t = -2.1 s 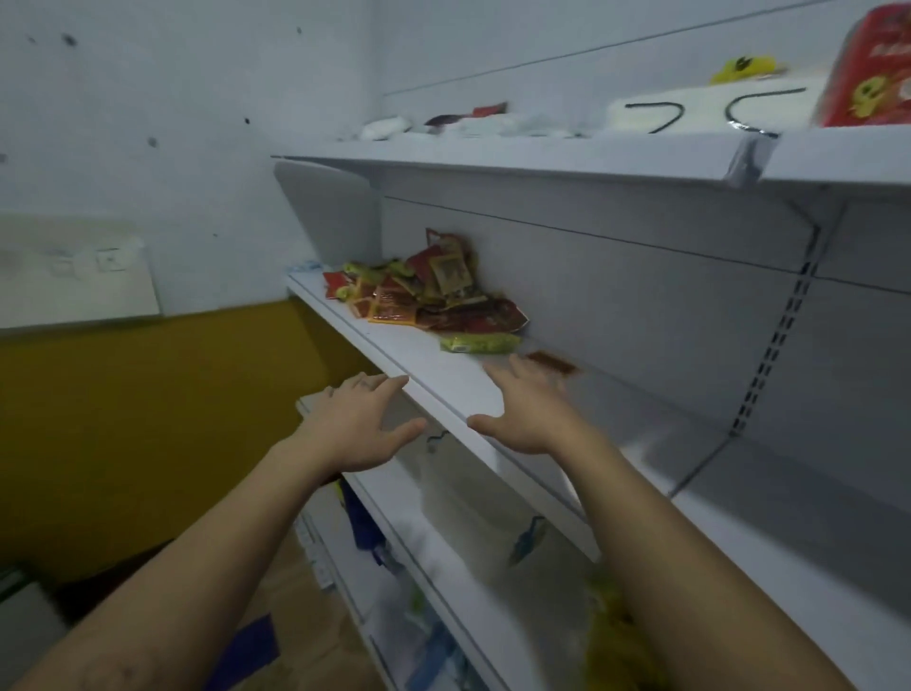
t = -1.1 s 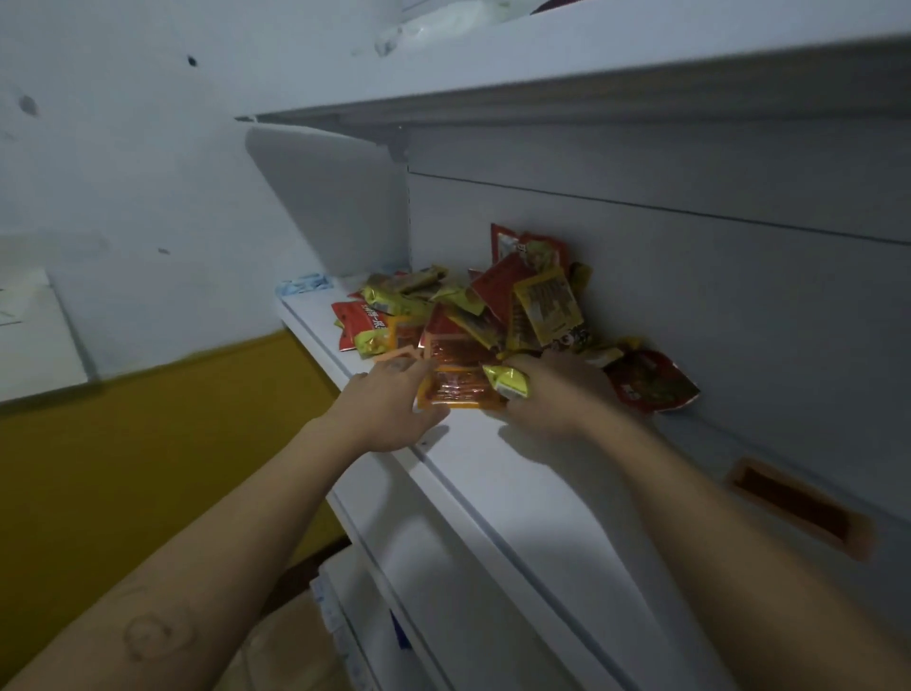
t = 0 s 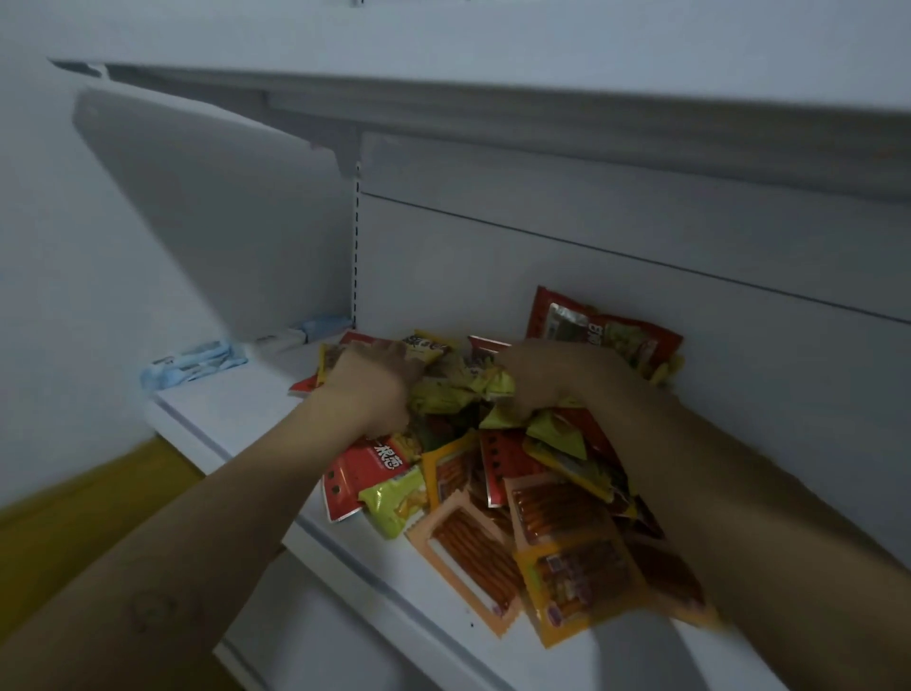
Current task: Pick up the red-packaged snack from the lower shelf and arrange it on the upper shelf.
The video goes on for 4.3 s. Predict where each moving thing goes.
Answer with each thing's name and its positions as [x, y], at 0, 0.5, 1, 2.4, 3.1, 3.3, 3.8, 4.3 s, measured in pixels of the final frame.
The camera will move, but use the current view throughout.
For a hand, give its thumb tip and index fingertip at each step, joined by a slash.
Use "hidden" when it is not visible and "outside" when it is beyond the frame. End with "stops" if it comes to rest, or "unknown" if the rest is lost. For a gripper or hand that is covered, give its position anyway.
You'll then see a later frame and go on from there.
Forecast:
yellow snack packet: [492, 385] [498, 385] [475, 374] hidden hidden hidden hidden hidden
yellow snack packet: [434, 395] [448, 438] [416, 381] hidden hidden hidden hidden hidden
yellow snack packet: [396, 500] [407, 525] [372, 464] hidden hidden hidden hidden hidden
left hand: [411, 401]/[418, 363] [450, 490]/[420, 437] [405, 431]/[377, 383] unknown
right hand: [514, 416]/[502, 381] [501, 419]/[506, 407] [482, 412]/[497, 393] unknown

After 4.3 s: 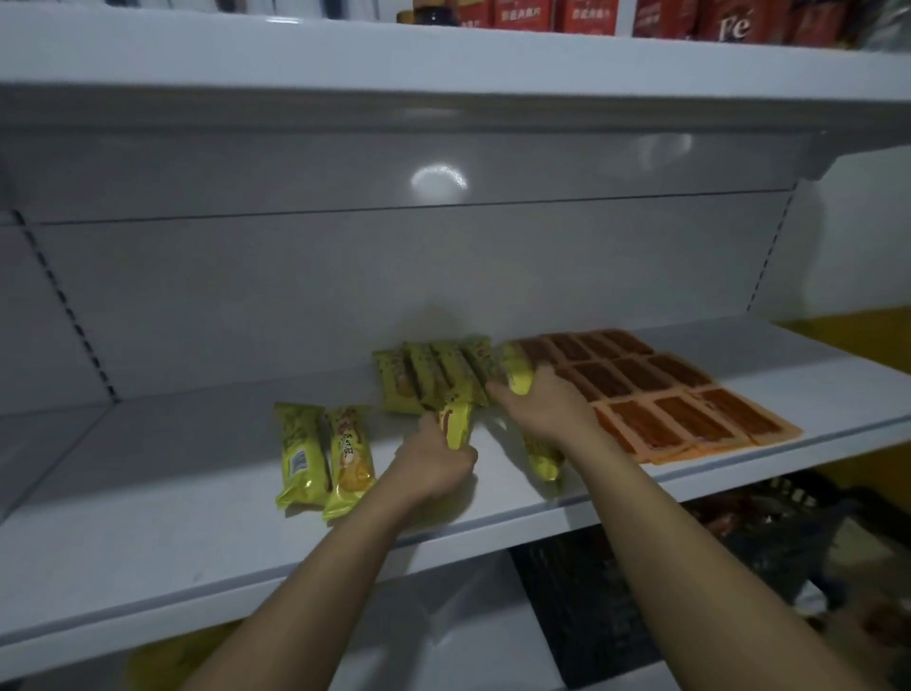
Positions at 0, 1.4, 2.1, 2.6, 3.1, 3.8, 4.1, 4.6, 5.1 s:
yellow snack packet: [532, 420] [555, 447] [533, 437] [533, 437] [533, 437] [546, 436] [549, 438] hidden hidden
yellow snack packet: [455, 425] hidden [492, 451] [492, 451] [492, 451] [492, 417] [490, 409] hidden hidden
yellow snack packet: [300, 456] [298, 448] [288, 453] [266, 438] [353, 482] [422, 471] stops
yellow snack packet: [349, 459] hidden [353, 441] [360, 443] [399, 451] [454, 432] [451, 427] [477, 485] [473, 467]
yellow snack packet: [394, 382] [394, 382] [394, 382] [394, 382] [394, 382] [394, 382] [394, 382] [351, 369] [391, 368]
left hand: [471, 444]/[445, 419] [419, 443]/[405, 409] [326, 478]/[261, 449] [294, 481]/[262, 426] [340, 481]/[341, 454] [415, 464]/[414, 427] [408, 425]/[389, 400] [416, 383]/[391, 381] [409, 381]/[394, 359]
right hand: [486, 381]/[531, 376] [422, 416]/[421, 378] [332, 477]/[337, 446] [333, 485]/[348, 445] [389, 502]/[384, 452] [445, 467]/[447, 446] [439, 449]/[438, 421] [439, 421]/[444, 388] [445, 425]/[462, 394]

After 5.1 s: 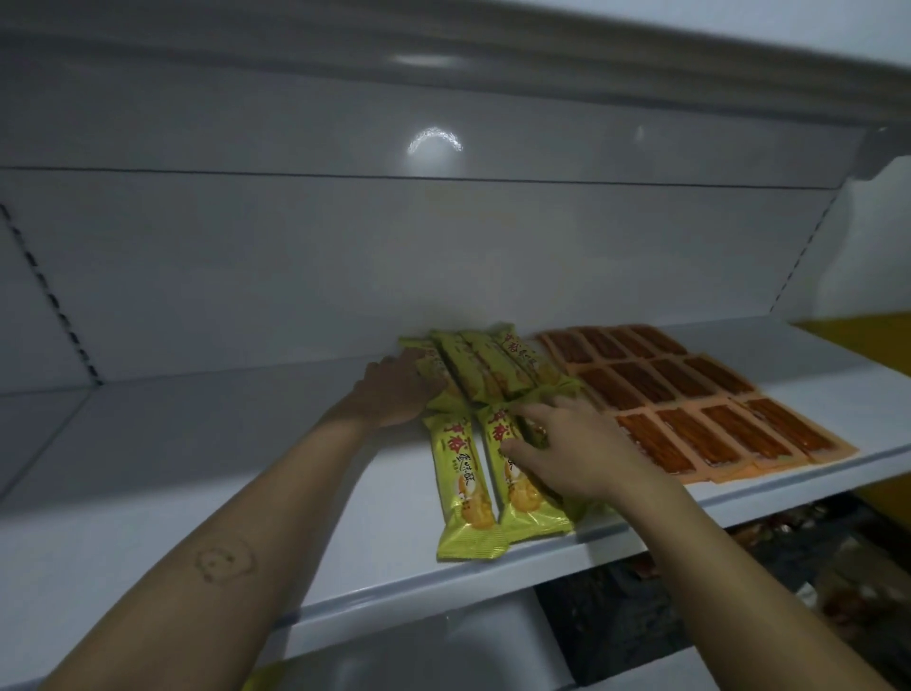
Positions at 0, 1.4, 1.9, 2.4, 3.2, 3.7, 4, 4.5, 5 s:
yellow snack packet: hidden [580, 404] [615, 478] [609, 466] [600, 448] [600, 448] [617, 479] [609, 441] [632, 465]
yellow snack packet: hidden [550, 428] [564, 451] [564, 457] [564, 457] [564, 457] [564, 454] [570, 458] [590, 471]
yellow snack packet: [463, 484] [517, 497] [502, 486] [485, 480] [485, 480] [485, 480] [510, 493] [515, 481] [497, 528]
yellow snack packet: [518, 477] [533, 468] [528, 464] [528, 464] [528, 464] [528, 464] [538, 468] [540, 471] [550, 460]
yellow snack packet: [424, 362] [477, 393] [477, 393] [449, 356] [438, 350] [441, 351] [454, 377] stops
left hand: [444, 378]/[423, 351] [571, 523]/[561, 444] [508, 423]/[487, 380] [473, 392]/[458, 396] [483, 391]/[474, 365] [492, 396]/[477, 366] [577, 527]/[555, 425] [571, 527]/[535, 421] [340, 487]/[293, 407]
right hand: [498, 435]/[508, 397] [554, 440]/[552, 400] [569, 405]/[552, 383] [506, 396]/[481, 389] [551, 363]/[539, 373] [554, 359]/[534, 344] [567, 458]/[551, 404] [567, 455]/[554, 401] [346, 453]/[353, 357]

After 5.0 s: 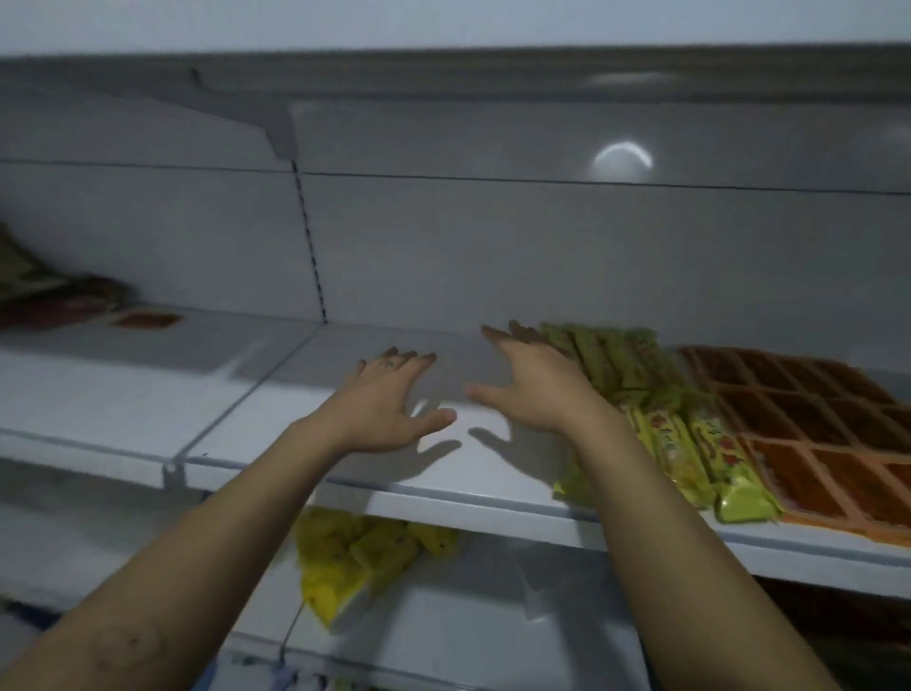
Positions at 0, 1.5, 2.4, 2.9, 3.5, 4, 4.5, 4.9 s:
left hand: [454, 410]/[434, 349] outside outside outside outside outside outside outside
right hand: [463, 384]/[483, 318] outside outside outside outside outside outside outside

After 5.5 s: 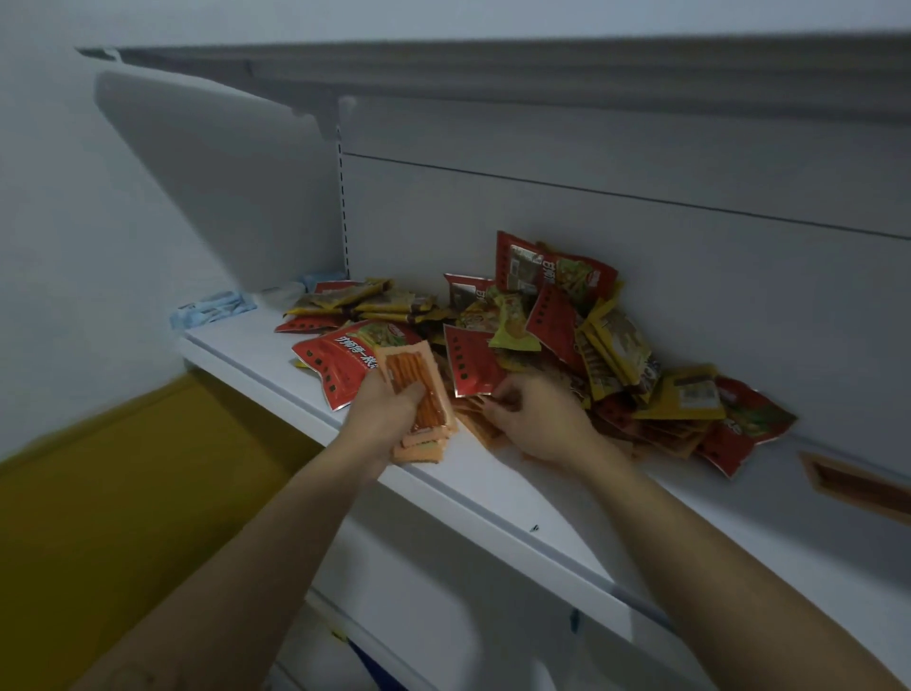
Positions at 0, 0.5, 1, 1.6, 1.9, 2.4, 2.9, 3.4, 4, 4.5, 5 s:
bunch of orange-red snack sachets: [417, 399] [375, 411] [383, 412] [430, 399] [420, 405] [409, 409] [470, 422] [458, 438] [433, 441] stops
bunch of orange-red snack sachets: hidden [545, 462] [545, 462] [545, 462] [545, 462] [545, 462] [559, 463] [593, 501] [496, 487] [517, 503] [547, 520]
left hand: [417, 382]/[422, 372] [377, 391]/[381, 377] [385, 392]/[385, 377] [422, 327]/[467, 353] [455, 352]/[447, 354] [412, 383]/[393, 363] [484, 395]/[458, 372] [468, 413]/[449, 390] [452, 415]/[432, 391] stops
right hand: [484, 401]/[493, 401] [443, 407]/[472, 362] [478, 383]/[471, 378] [441, 376]/[439, 376] [423, 391]/[419, 393] [464, 409]/[440, 383] [550, 482]/[562, 430] [560, 487]/[591, 480] [461, 444]/[491, 437] [478, 464]/[528, 425] [509, 481]/[532, 461]

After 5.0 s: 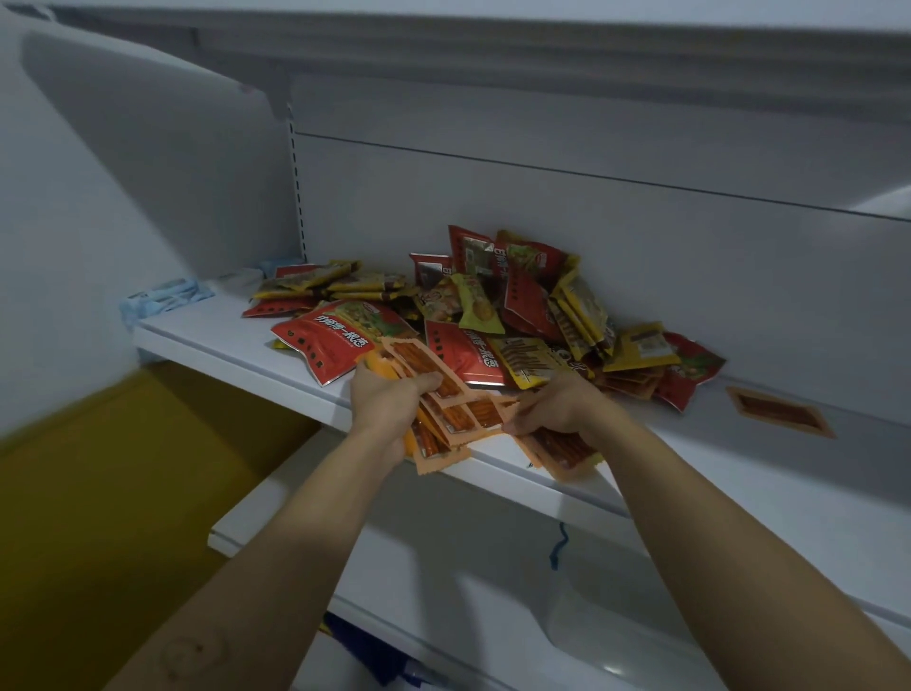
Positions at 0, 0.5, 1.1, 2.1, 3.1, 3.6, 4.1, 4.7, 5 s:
bunch of orange-red snack sachets: [438, 402] [469, 393] [622, 349] [695, 386] [784, 414] outside hidden hidden hidden
bunch of orange-red snack sachets: [555, 442] [618, 417] [730, 365] [849, 375] outside outside hidden hidden hidden
left hand: [445, 377]/[418, 357] [474, 364]/[448, 348] [652, 334]/[620, 312] [701, 375]/[705, 347] [819, 401]/[796, 389] outside unknown
right hand: [501, 431]/[517, 414] [568, 392]/[578, 391] [688, 331]/[666, 334] [735, 366]/[759, 365] [905, 438]/outside outside unknown

